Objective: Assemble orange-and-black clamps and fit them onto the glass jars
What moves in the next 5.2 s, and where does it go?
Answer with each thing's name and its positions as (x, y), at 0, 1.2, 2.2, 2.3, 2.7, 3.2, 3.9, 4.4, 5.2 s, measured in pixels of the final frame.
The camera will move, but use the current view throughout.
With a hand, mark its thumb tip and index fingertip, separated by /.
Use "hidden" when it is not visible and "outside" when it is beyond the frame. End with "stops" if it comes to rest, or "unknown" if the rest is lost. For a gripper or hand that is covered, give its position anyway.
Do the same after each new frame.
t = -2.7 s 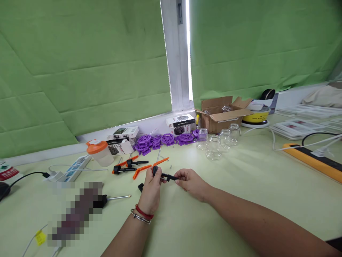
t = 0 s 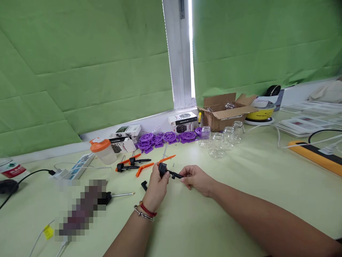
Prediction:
black clamp assembly with orange lever: (168, 172) (164, 170) (164, 167) (164, 168) (165, 168) (169, 169) (172, 172) (171, 172) (161, 168)
left hand: (169, 172)/(166, 169) (159, 165)/(160, 168) (159, 165)/(157, 161) (159, 165)/(156, 162) (177, 178)/(161, 156) (184, 186)/(163, 157) (185, 189)/(166, 159) (183, 186)/(165, 159) (174, 176)/(156, 157)
right hand: (180, 181)/(181, 177) (178, 180)/(177, 178) (175, 180)/(174, 179) (174, 182)/(173, 182) (175, 179)/(177, 188) (176, 175)/(177, 183) (176, 175)/(177, 184) (176, 175)/(176, 183) (178, 164)/(173, 161)

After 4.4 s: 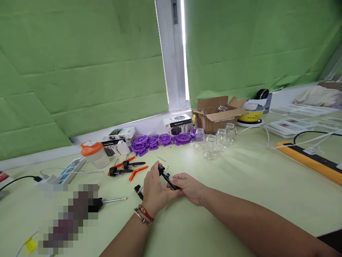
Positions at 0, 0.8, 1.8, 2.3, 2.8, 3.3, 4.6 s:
black clamp assembly with orange lever: (165, 175) (155, 171) (157, 173) (157, 173) (157, 174) (158, 175) (160, 175)
left hand: (177, 190)/(159, 162) (167, 179)/(149, 160) (171, 184)/(152, 162) (170, 183)/(151, 162) (170, 185)/(153, 163) (169, 186)/(154, 164) (168, 187)/(156, 162)
right hand: (169, 178)/(170, 186) (172, 167)/(168, 164) (173, 167)/(172, 168) (172, 166)/(170, 168) (167, 175)/(164, 178) (165, 176)/(161, 181) (160, 176)/(163, 179)

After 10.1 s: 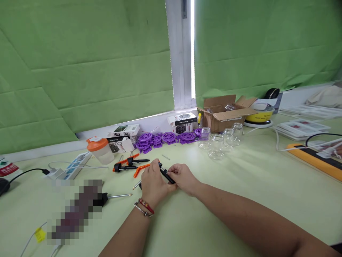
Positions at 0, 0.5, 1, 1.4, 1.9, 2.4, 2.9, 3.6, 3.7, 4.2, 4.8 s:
black clamp assembly with orange lever: (166, 173) (165, 174) (165, 173) (166, 173) (166, 173) (163, 171) (162, 170) (159, 165) (159, 166) (160, 166) (126, 167)
left hand: (173, 182)/(160, 160) (172, 182)/(159, 160) (174, 183)/(160, 160) (175, 182)/(160, 160) (177, 183)/(160, 160) (175, 180)/(158, 159) (172, 180)/(156, 159) (159, 165)/(152, 157) (158, 164)/(153, 158) (161, 166)/(156, 161) (128, 163)/(125, 166)
right hand: (168, 173)/(169, 175) (170, 174)/(168, 177) (170, 173)/(168, 177) (170, 173)/(168, 175) (168, 173)/(170, 175) (167, 173)/(170, 174) (165, 173)/(166, 180) (170, 169)/(168, 168) (171, 169)/(168, 169) (173, 168)/(169, 168) (171, 171)/(168, 164)

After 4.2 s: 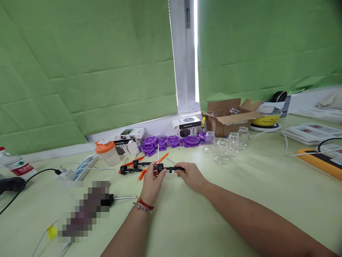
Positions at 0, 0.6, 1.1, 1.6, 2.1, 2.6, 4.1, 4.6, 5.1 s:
black clamp assembly with orange lever: (165, 168) (132, 169) (134, 171) stops
black clamp head with metal rod: (109, 200) (109, 200) (109, 200) (116, 199) (127, 174) (156, 176) (167, 176) (167, 176) (171, 177)
bent orange lever: (143, 172) (143, 172) (143, 172) (143, 172) (154, 170) (188, 161) (181, 168) (180, 169) (176, 175)
left hand: (166, 169)/(161, 163) (134, 165)/(131, 168) (133, 166)/(127, 168) (117, 201)/(119, 192) (137, 174)/(133, 172) (165, 175)/(160, 172) (174, 181)/(170, 172) (174, 181)/(170, 168) (177, 182)/(176, 170)
right hand: (177, 171)/(173, 171) (176, 174)/(172, 167) (176, 175)/(173, 171) (166, 178)/(155, 173) (169, 173)/(165, 171) (192, 163)/(190, 161) (185, 169)/(183, 168) (185, 172)/(182, 167) (182, 177)/(179, 171)

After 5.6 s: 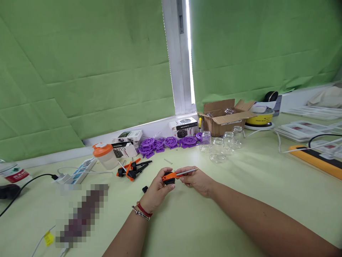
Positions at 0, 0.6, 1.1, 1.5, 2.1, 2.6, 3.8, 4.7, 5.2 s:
black clamp head with metal rod: (170, 178) (170, 177) (169, 178) (169, 177) (158, 171) (157, 171) (171, 181) (171, 181) (169, 185)
bent orange lever: (171, 176) (172, 174) (171, 174) (171, 173) (161, 165) (160, 165) (175, 177) (175, 177) (159, 168)
small metal pin: (168, 161) (168, 161) (168, 161) (168, 161) hidden hidden (169, 167) (169, 169) hidden
left hand: (175, 184)/(173, 171) (173, 182)/(175, 172) (173, 181)/(174, 169) (171, 179)/(174, 168) (157, 169)/(159, 161) (158, 169)/(159, 162) (175, 182)/(178, 174) (174, 182)/(178, 177) (172, 179)/(174, 177)
right hand: (179, 179)/(176, 173) (180, 178)/(176, 172) (180, 178)/(176, 172) (180, 177)/(174, 172) (181, 164)/(179, 161) (174, 164)/(174, 165) (170, 161)/(168, 165) (170, 164)/(167, 167) (166, 174)/(166, 182)

